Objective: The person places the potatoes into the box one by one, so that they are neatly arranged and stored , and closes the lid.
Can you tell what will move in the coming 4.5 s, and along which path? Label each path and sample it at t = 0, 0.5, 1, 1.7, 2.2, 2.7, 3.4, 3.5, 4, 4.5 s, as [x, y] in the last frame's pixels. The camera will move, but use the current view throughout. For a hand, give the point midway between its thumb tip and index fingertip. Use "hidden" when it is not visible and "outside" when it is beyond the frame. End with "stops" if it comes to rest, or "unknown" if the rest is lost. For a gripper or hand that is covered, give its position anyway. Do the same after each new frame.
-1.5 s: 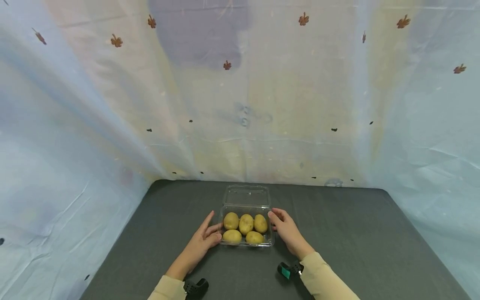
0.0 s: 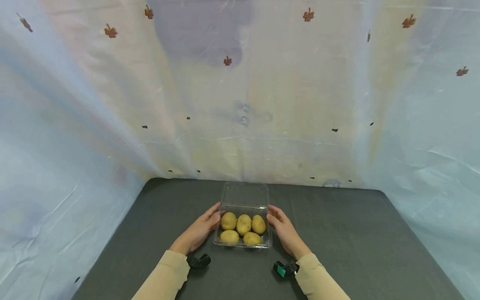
left hand: [216, 210] [217, 209] [216, 208] [216, 196] [215, 198] [211, 203] [209, 208] [210, 209] [211, 216] [212, 222]
right hand: [266, 211] [265, 210] [265, 210] [265, 210] [274, 198] [272, 201] [271, 216] [270, 219] [269, 229] [267, 234]

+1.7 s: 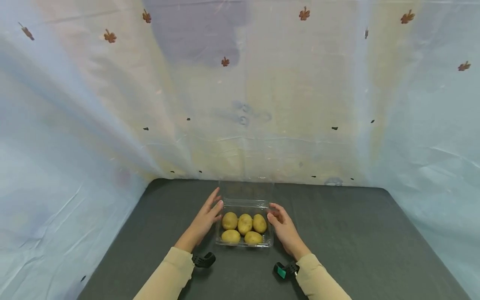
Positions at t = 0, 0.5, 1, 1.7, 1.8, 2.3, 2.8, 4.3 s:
left hand: [217, 196] [216, 197] [212, 202] [210, 208] [210, 209] [212, 215] [214, 221] [215, 225]
right hand: [266, 210] [274, 197] [272, 200] [272, 216] [271, 218] [270, 228] [268, 234] [264, 245]

